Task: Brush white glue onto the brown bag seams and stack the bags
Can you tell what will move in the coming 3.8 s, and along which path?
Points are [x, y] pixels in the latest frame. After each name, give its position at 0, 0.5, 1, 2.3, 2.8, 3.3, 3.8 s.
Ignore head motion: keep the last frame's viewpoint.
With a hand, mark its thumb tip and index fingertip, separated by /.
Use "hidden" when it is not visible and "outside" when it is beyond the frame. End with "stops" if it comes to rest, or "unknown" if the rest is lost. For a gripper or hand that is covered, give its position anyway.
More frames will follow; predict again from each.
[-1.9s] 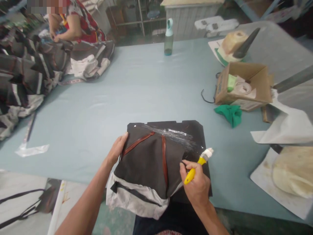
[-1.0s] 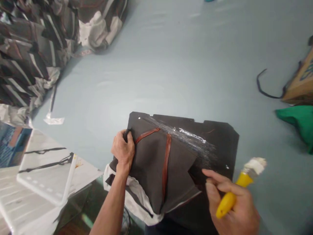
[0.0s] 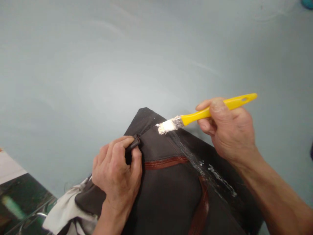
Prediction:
yellow-handled glue brush: [207, 113] [206, 112] [189, 107] [238, 148] [279, 180] [262, 181] [252, 172]
brown bag with red trim and white lining: [159, 199] [160, 196] [160, 195] [155, 209] [153, 212] [153, 216] [148, 212]
left hand: [132, 146]/[133, 142] [131, 146]/[133, 142] [131, 147]/[133, 142] [131, 147]/[130, 139] [130, 146]/[130, 138] stops
right hand: [213, 97]/[195, 112] [198, 98]/[188, 117] [187, 95]/[180, 114] [224, 139]/[218, 160] [248, 165]/[232, 173] [244, 167]/[227, 175] [240, 165]/[219, 173]

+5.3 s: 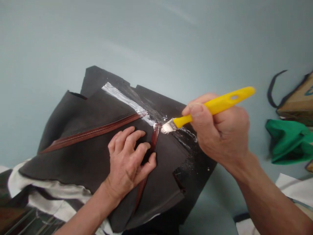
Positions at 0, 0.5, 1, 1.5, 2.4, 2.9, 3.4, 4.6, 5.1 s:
yellow-handled glue brush: [205, 110] [185, 112] [171, 111] [192, 125] [209, 138] [217, 145] [251, 169] [240, 167] [249, 174]
brown bag with red trim and white lining: [100, 163] [98, 163] [98, 163] [96, 163] [99, 161] [99, 158] stops
left hand: [151, 152]/[149, 148] [152, 152]/[149, 149] [151, 152]/[149, 148] [151, 151]/[148, 148] [150, 151]/[149, 148] [151, 151]/[149, 148] [151, 151]/[149, 148] [163, 163]/[167, 158] [162, 163]/[167, 158]
right hand: [185, 103]/[179, 121] [166, 107]/[167, 119] [160, 105]/[161, 116] [190, 114]/[180, 127] [197, 129]/[184, 132] [204, 137]/[190, 140] [231, 155]/[212, 156] [228, 156]/[210, 157] [232, 163]/[212, 160]

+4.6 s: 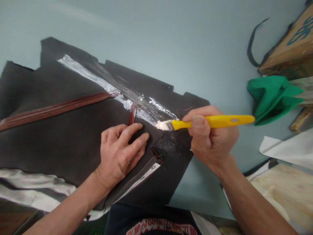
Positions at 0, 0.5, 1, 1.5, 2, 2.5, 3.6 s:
yellow-handled glue brush: [203, 123] [209, 126] [199, 130] [206, 136] [233, 145] [212, 124] [161, 86]
brown bag with red trim and white lining: [60, 140] [61, 140] [63, 140] [64, 140] [63, 150] [70, 155] [62, 145]
left hand: [142, 141]/[146, 136] [142, 142]/[146, 136] [142, 141]/[145, 136] [142, 142]/[145, 136] [140, 142]/[145, 136] [138, 142]/[143, 137] [133, 142]/[138, 139]
right hand: [189, 113]/[178, 122] [191, 117]/[178, 123] [195, 126]/[182, 129] [198, 129]/[187, 134] [219, 136]/[202, 137] [207, 116]/[189, 120] [152, 78]/[144, 86]

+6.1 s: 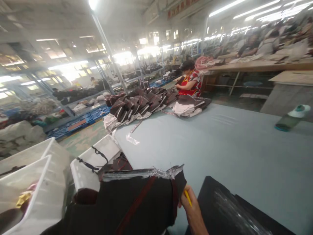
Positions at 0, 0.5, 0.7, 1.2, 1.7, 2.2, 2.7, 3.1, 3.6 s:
yellow-handled glue brush: [187, 196] [189, 165] [190, 153] [191, 129] [199, 96] [202, 86] [206, 95] [206, 95] [208, 99]
brown bag with red trim and white lining: [130, 209] [144, 170] [149, 156] [157, 133] [170, 103] [178, 93] [183, 103] [184, 105] [185, 106]

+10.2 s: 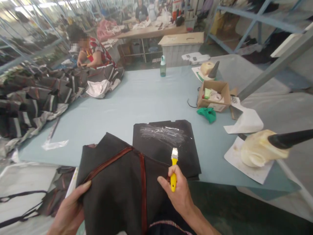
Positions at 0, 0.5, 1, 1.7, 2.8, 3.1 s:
yellow-handled glue brush: [174, 170] [187, 136] [183, 133] [167, 124] [180, 124] [201, 130]
brown bag with red trim and white lining: [125, 193] [155, 155] [159, 154] [160, 154] [157, 155] [155, 153]
left hand: [92, 185]/[94, 173] [136, 152]/[135, 159] [148, 144]/[143, 138] [162, 147]/[155, 140] [165, 151]/[159, 142] [164, 148]/[158, 141]
right hand: [160, 177]/[169, 179] [177, 139]/[185, 142] [175, 137]/[178, 141] [162, 131]/[163, 130] [183, 117]/[178, 124] [208, 121]/[201, 129]

